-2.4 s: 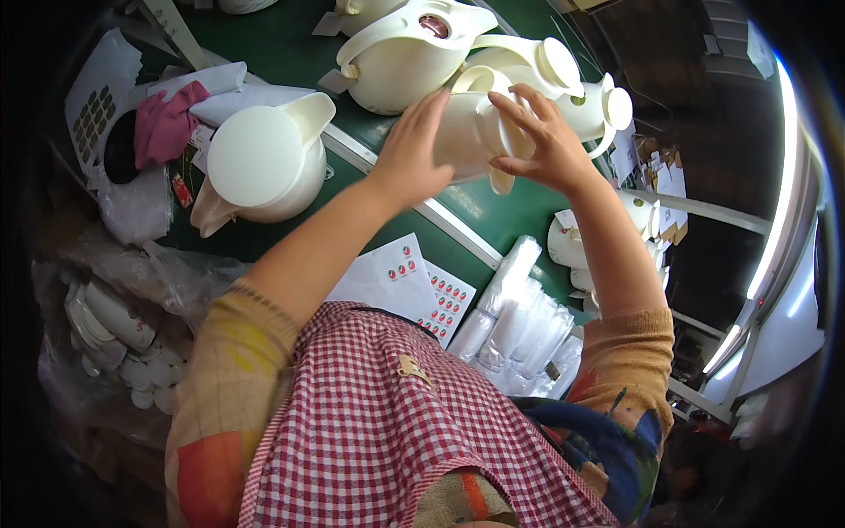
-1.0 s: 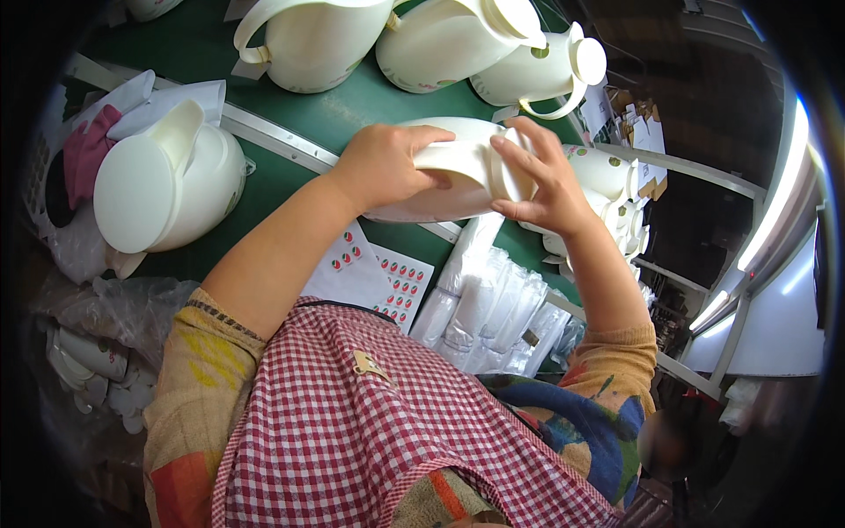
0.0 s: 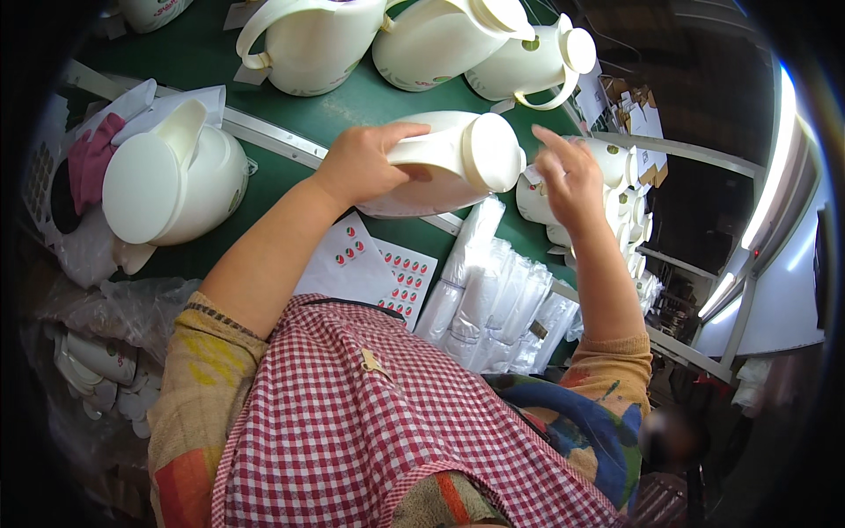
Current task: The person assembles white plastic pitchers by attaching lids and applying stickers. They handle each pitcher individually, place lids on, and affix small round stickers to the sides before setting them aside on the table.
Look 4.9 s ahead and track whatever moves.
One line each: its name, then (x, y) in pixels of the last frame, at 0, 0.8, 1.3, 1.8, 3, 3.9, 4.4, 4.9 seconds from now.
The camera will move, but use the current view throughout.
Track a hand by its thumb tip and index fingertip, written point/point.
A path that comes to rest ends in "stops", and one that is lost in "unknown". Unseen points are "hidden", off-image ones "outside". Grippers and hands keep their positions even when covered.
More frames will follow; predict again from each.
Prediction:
white lidded pitcher: (436, 164) (424, 168) (418, 141) (433, 123) stops
white pitcher with green label: (526, 66) (526, 66) (526, 66) (521, 72) (512, 136) (518, 139) (509, 140) (506, 151)
left hand: (413, 172)/(421, 128) (469, 221)/(472, 172) (376, 155)/(374, 128) (370, 180)/(341, 128) (519, 179)/(512, 176) (521, 180)/(513, 176) (511, 186)/(503, 185) (497, 189)/(489, 194)
right hand: (525, 167)/(535, 129) (502, 163)/(505, 124) (506, 122)/(522, 84) (528, 96)/(533, 97) (556, 164)/(555, 114) (595, 143)/(589, 143) (541, 147)/(562, 110) (534, 167)/(541, 132)

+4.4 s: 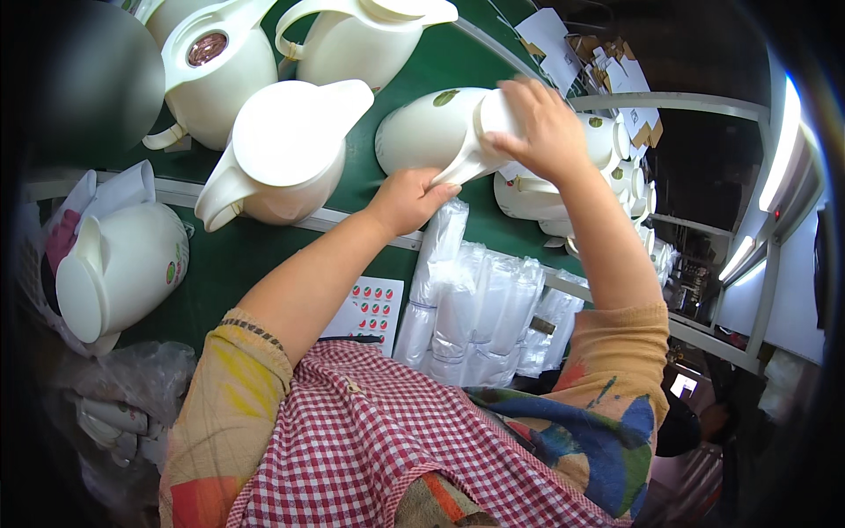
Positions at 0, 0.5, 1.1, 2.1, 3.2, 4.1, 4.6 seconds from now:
white pitcher with green label: (442, 135) (434, 149) (438, 164) (465, 178) stops
white lidded pitcher: (359, 40) (359, 40) (359, 40) (379, 44) (381, 50) (386, 54) (383, 57)
left hand: (454, 190)/(449, 189) (436, 198)/(433, 204) (442, 218)/(436, 212) (341, 26)/outside (358, 24)/(369, 5) (367, 34)/(377, 6) (361, 28)/(382, 16)
right hand: (481, 135)/(502, 82) (472, 163)/(469, 118) (453, 163)/(486, 119) (418, 13)/outside (435, 42)/outside (424, 41)/outside (413, 32)/outside

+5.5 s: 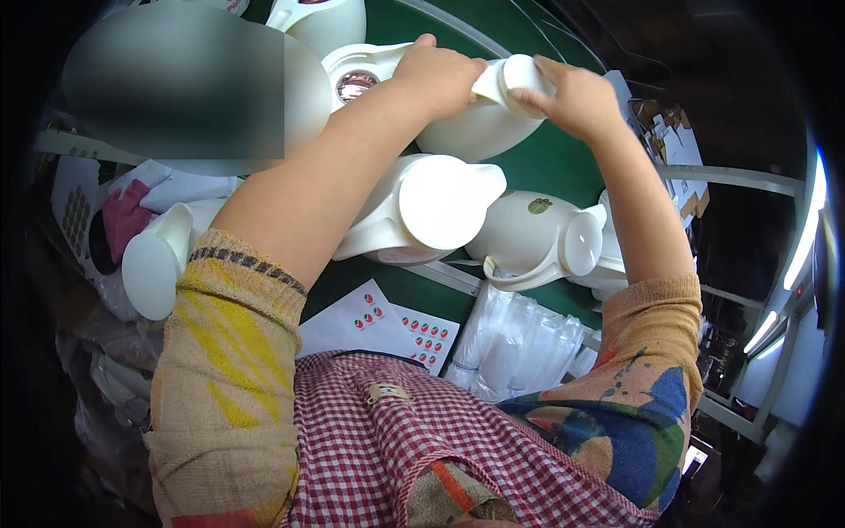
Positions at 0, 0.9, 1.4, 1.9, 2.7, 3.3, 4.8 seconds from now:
white lidded pitcher: (482, 116) (490, 117) (487, 123) (417, 290) stops
white sheet with a few red stickers: (357, 323) hidden hidden hidden (363, 339) (373, 355) (376, 333)
left hand: (461, 93)/(477, 77) (485, 101)/(490, 92) (483, 103)/(485, 93) (543, 80)/(546, 29) (352, 332)/(336, 306) (351, 327)/(351, 309) (382, 338)/(376, 314)
right hand: (511, 100)/(538, 64) (548, 101)/(548, 54) (523, 103)/(523, 60) (555, 84)/(573, 54) (391, 341)/(386, 329) (387, 314)/(394, 291) (397, 350)/(398, 340)

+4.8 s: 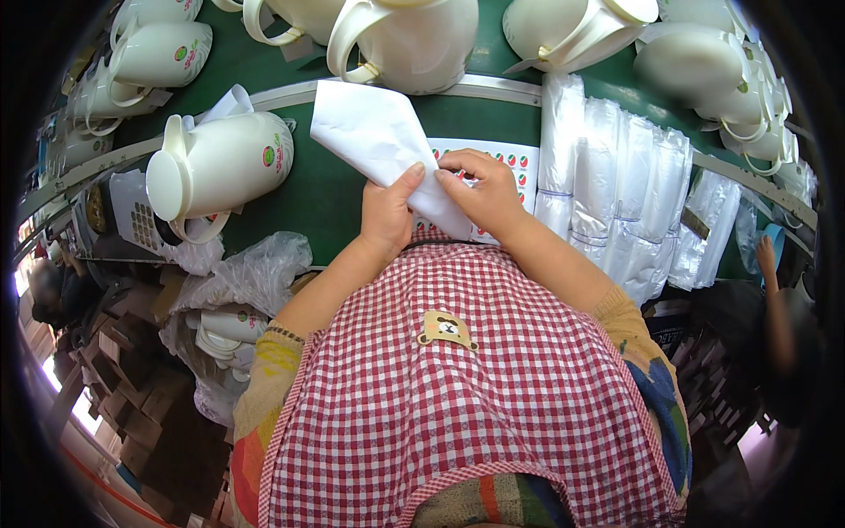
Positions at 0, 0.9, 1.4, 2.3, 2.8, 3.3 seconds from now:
white sheet with a few red stickers: (385, 148) (398, 126) (393, 149) (398, 148) (402, 139) (403, 158)
round red and green sticker: hidden (382, 219) (370, 233) (374, 238) (386, 230) (367, 235)
round red and green sticker: hidden hidden hidden (461, 152) (383, 211) (367, 217)
left hand: (419, 168)/(411, 148) (415, 146)/(420, 144) (403, 155)/(416, 143) (416, 166)/(412, 148) (425, 162)/(429, 153) (410, 164)/(423, 148)
right hand: (441, 176)/(441, 166) (404, 232)/(396, 220) (443, 174)/(450, 147) (474, 156)/(467, 153) (417, 216)/(400, 204) (456, 189)/(462, 164)

